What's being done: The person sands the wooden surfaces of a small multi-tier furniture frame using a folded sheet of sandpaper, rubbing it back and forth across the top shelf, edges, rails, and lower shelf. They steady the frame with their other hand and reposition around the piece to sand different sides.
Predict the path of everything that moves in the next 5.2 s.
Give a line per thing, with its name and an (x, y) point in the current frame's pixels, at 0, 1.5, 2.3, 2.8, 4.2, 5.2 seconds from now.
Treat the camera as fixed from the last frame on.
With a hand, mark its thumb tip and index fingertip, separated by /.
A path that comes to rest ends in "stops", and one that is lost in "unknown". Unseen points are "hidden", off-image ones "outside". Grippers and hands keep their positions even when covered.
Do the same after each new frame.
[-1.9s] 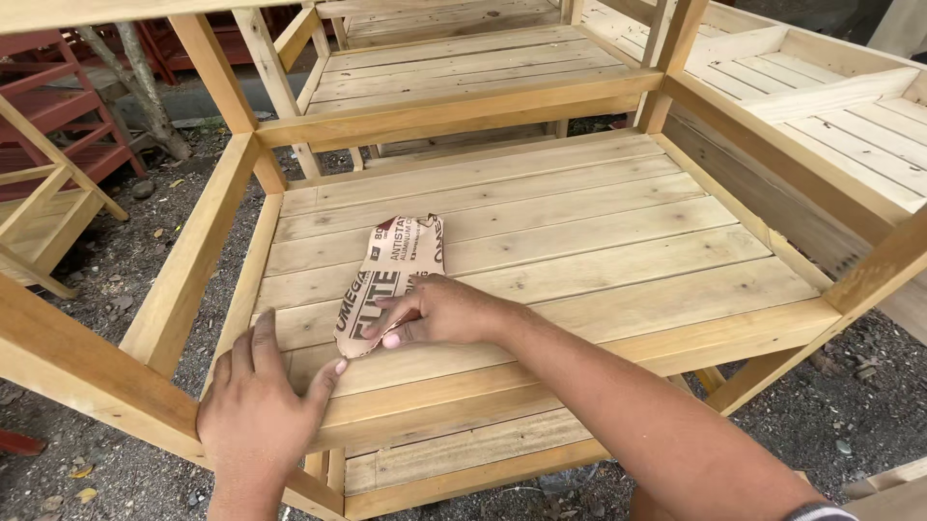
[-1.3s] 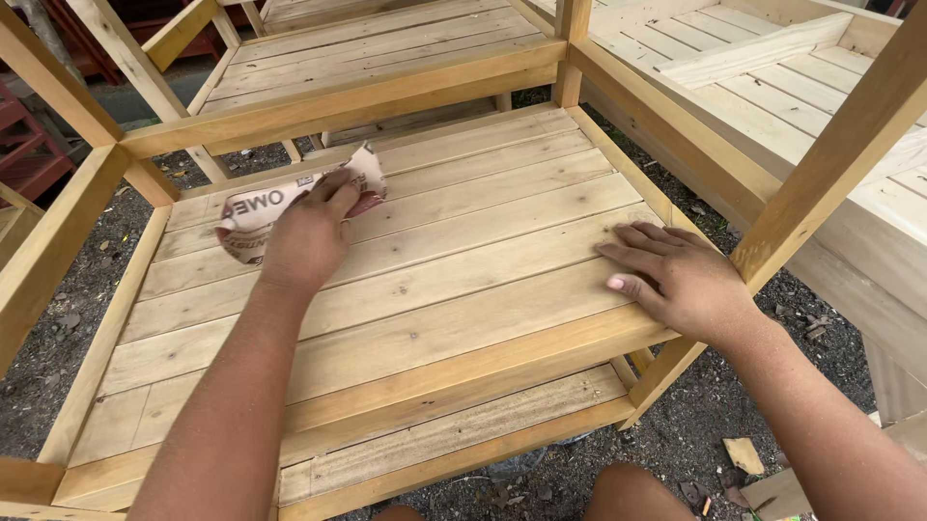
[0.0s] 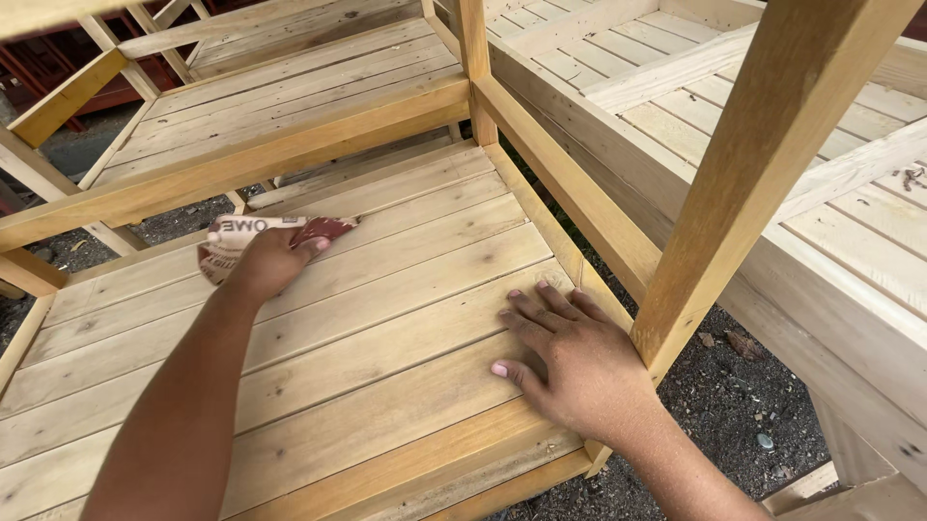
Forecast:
folded printed sandpaper sheet: (268, 242) (437, 207) (327, 256) (350, 243) (252, 334) (354, 276)
left hand: (338, 234)/(333, 230) (502, 234)/(486, 206) (402, 275)/(408, 251) (415, 269)/(403, 244) (338, 364)/(351, 326) (414, 316)/(431, 292)
right hand: (497, 362)/(504, 307) (504, 352)/(508, 306) (505, 346)/(511, 308) (506, 339)/(513, 302) (528, 328)/(535, 320) (544, 320)/(549, 313)

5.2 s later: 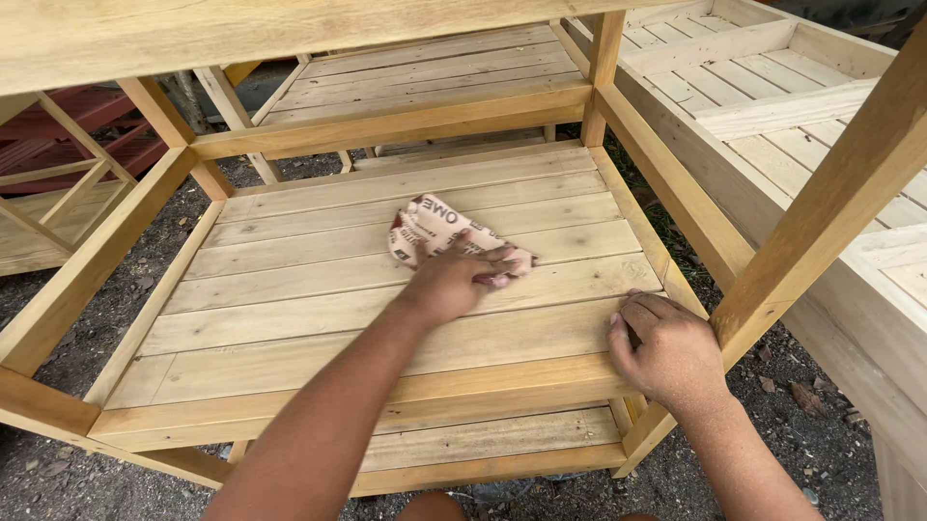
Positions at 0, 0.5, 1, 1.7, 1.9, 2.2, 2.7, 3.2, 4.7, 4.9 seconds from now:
folded printed sandpaper sheet: (453, 240) (544, 221) (446, 266) (560, 242) (460, 271) (570, 242) (566, 241) (256, 302) (530, 280) (556, 250)
left hand: (498, 286)/(515, 270) (614, 263)/(612, 259) (511, 325)/(524, 299) (633, 305)/(650, 290) (510, 342)/(533, 323) (640, 303)/(653, 291) (634, 295)/(641, 285) (339, 331)/(354, 315) (629, 306)/(632, 287) (653, 268)/(648, 247)
right hand: (618, 316)/(623, 311) (622, 316)/(629, 319) (619, 326)/(626, 333) (625, 340)/(635, 330) (584, 406)/(633, 340) (582, 405)/(633, 340) (593, 398)/(634, 334) (609, 390)/(638, 336) (589, 397)/(625, 340) (595, 399)/(629, 336)

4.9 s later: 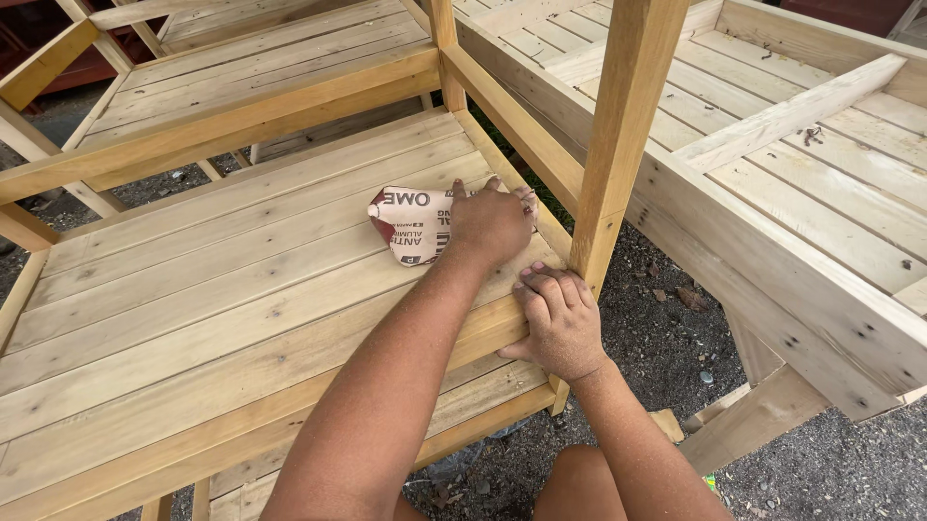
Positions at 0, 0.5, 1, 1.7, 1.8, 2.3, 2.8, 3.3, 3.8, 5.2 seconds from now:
folded printed sandpaper sheet: (439, 221) (101, 373) (368, 220) (371, 227) (328, 249) (280, 269) (328, 272) (306, 320) (420, 274) (415, 306)
left hand: (529, 217)/(522, 199) (225, 344)/(236, 311) (437, 253)/(444, 240) (452, 267)/(460, 248) (417, 283)/(424, 265) (364, 293)/(373, 277) (412, 301)/(418, 283) (394, 365)/(410, 340) (514, 325)/(523, 292) (485, 368)/(515, 320)
right hand: (506, 353)/(519, 286) (501, 348)/(521, 290) (502, 339)/(520, 290) (499, 339)/(524, 288) (494, 335)/(523, 288) (504, 326)/(532, 283) (521, 320)/(531, 277) (520, 320)/(533, 276) (560, 300)/(625, 263) (608, 242)/(603, 242)

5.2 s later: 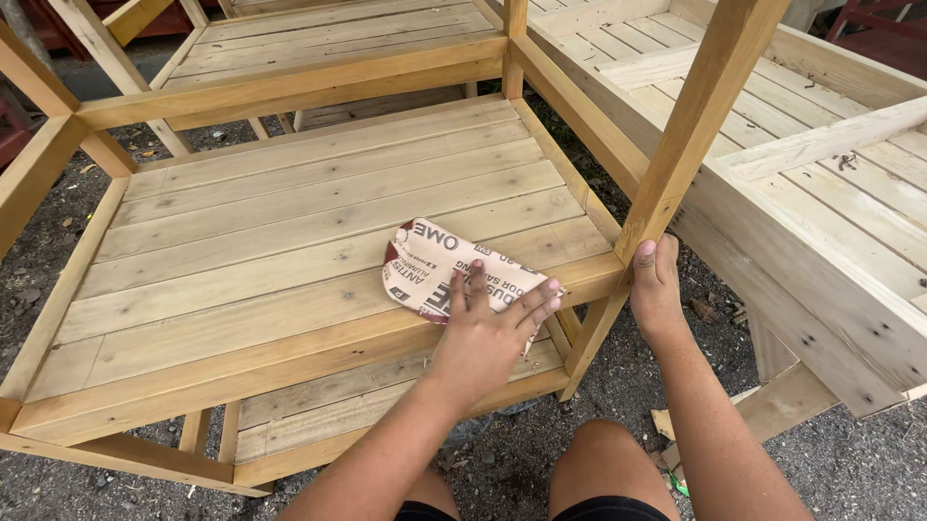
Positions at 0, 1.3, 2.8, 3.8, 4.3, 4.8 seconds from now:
folded printed sandpaper sheet: (459, 276) (517, 232) (482, 243) (480, 226) (316, 296) (373, 263)
left hand: (517, 342)/(552, 301) (597, 296)/(614, 271) (578, 263)/(585, 247) (557, 246)/(563, 232) (411, 321)/(418, 294) (453, 299)/(459, 280)
right hand: (648, 240)/(640, 241) (613, 241)/(630, 238) (606, 247)/(627, 226) (601, 247)/(626, 239) (605, 247)/(631, 240) (605, 237)/(635, 229)

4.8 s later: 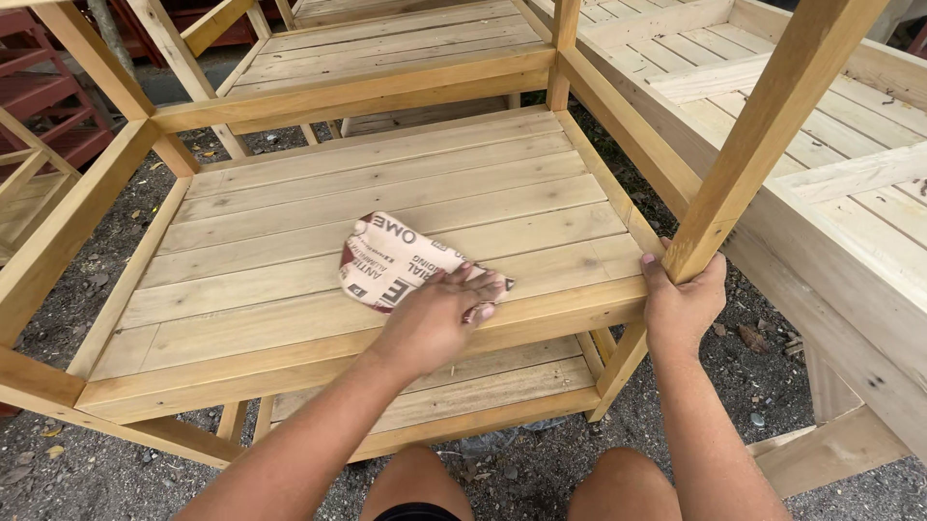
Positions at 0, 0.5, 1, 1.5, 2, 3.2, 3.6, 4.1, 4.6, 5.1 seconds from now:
folded printed sandpaper sheet: (410, 269) (481, 216) (513, 227) (481, 232) (443, 242) (580, 209) (519, 136) (483, 252) (457, 288) (240, 372)
left hand: (487, 310)/(494, 291) (573, 254)/(572, 237) (597, 261)/(601, 241) (562, 267)/(567, 248) (528, 271)/(531, 252) (643, 268)/(655, 265) (597, 131)/(592, 120) (560, 305)/(574, 284) (556, 326)/(550, 283) (329, 392)/(360, 358)
right hand: (648, 255)/(682, 248) (653, 256)/(685, 248) (655, 257)/(684, 248) (654, 256)/(686, 248) (659, 253)/(691, 245) (650, 270)/(691, 251) (656, 279)/(684, 267) (650, 258)/(683, 245) (687, 259)/(650, 248) (692, 263)/(668, 250)

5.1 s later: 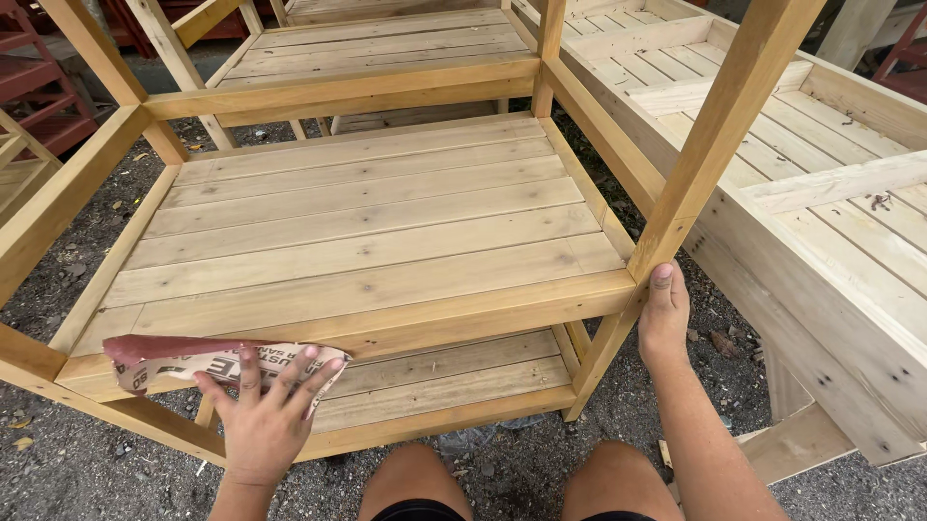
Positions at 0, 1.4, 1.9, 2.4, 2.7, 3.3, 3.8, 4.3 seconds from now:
folded printed sandpaper sheet: (220, 363) (438, 290) (497, 276) (235, 337) (336, 327) (307, 377) (236, 367) (239, 370)
left hand: (309, 386)/(341, 353) (506, 340)/(532, 312) (551, 331)/(577, 304) (324, 367)/(364, 348) (416, 354)/(439, 329) (370, 346)/(331, 327) (260, 343)/(215, 341) (254, 338)/(214, 330)
right hand: (665, 268)/(644, 256) (653, 267)/(636, 245) (658, 264)/(630, 245) (664, 263)/(664, 259) (488, 300)/(483, 287) (411, 298)/(412, 272) (383, 324)/(364, 282) (363, 323)/(340, 289)

